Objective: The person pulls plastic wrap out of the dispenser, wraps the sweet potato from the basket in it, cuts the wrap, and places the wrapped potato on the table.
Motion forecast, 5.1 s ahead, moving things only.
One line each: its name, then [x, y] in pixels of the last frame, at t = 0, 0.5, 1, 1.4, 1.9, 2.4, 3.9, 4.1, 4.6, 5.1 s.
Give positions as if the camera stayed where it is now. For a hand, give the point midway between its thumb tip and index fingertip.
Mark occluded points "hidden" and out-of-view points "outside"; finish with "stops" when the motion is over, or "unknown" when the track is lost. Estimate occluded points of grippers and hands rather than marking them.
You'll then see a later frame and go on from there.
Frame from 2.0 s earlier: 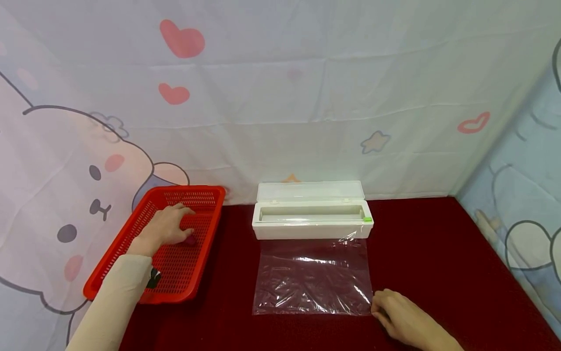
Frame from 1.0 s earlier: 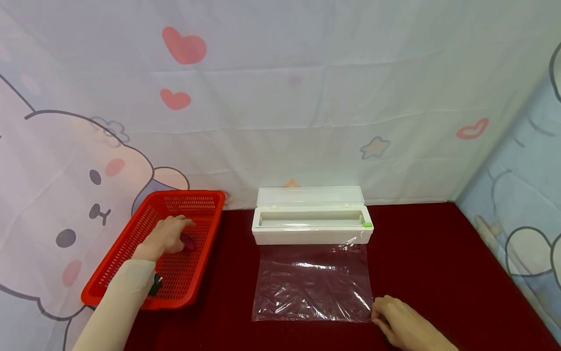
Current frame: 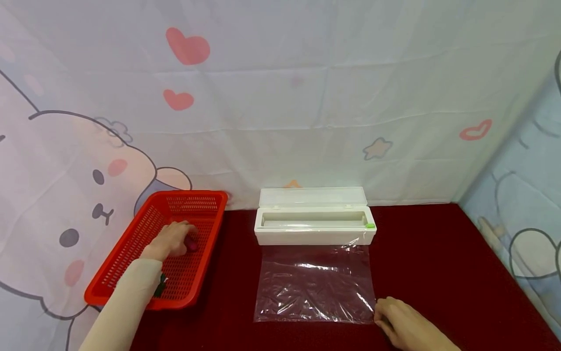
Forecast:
purple sweet potato: [188, 243] [188, 242] [188, 242] [189, 242] [188, 242] [189, 242] [188, 235] [189, 234] [192, 232] [192, 228]

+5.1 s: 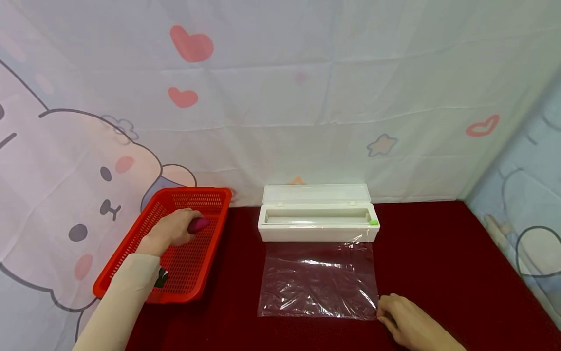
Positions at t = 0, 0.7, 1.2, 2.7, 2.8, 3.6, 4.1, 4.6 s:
purple sweet potato: [196, 224] [198, 221] [202, 220] [211, 220] [212, 221] [222, 224] [227, 226] [233, 226]
left hand: [203, 225] [206, 222] [208, 220] [217, 219] [218, 219] [227, 222] [232, 224] [237, 224]

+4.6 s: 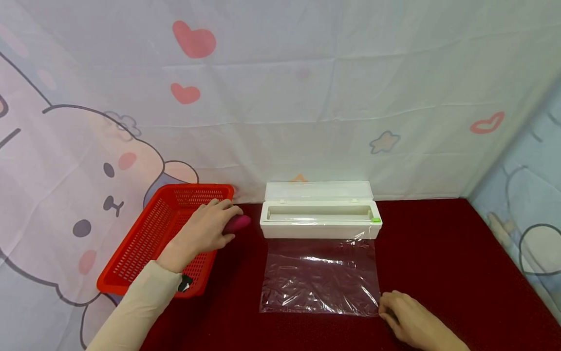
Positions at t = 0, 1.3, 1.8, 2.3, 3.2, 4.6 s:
purple sweet potato: [235, 223] [251, 222] [260, 223] [270, 224] [282, 223] [299, 222]
left hand: [239, 221] [256, 219] [263, 220] [272, 222] [285, 221] [300, 220]

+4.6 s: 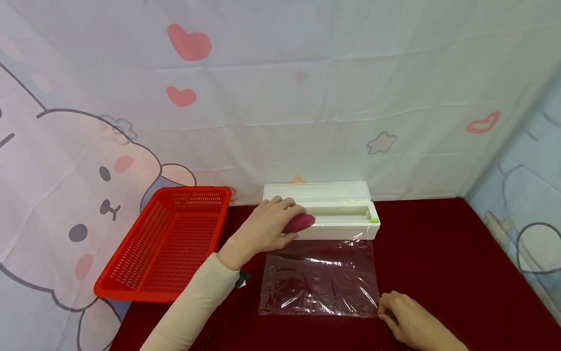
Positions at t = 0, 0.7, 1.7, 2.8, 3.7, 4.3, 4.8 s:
purple sweet potato: [297, 223] [306, 227] [314, 238] [316, 245] [320, 256] [319, 261] [320, 261]
left hand: [298, 221] [307, 225] [316, 236] [318, 241] [321, 252] [320, 257] [321, 257]

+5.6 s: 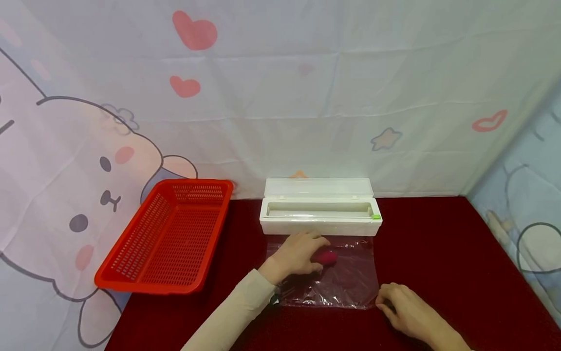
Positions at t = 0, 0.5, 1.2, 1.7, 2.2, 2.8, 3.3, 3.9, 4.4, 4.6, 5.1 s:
left hand: [322, 250] [319, 250] [298, 264] [284, 280] [270, 293] [264, 298] [263, 294] [263, 290] [263, 286] [263, 283] [264, 277]
right hand: [369, 301] [370, 301] [370, 302] [370, 301] [369, 302] [370, 302] [370, 301] [370, 299] [370, 294] [370, 292] [371, 288]

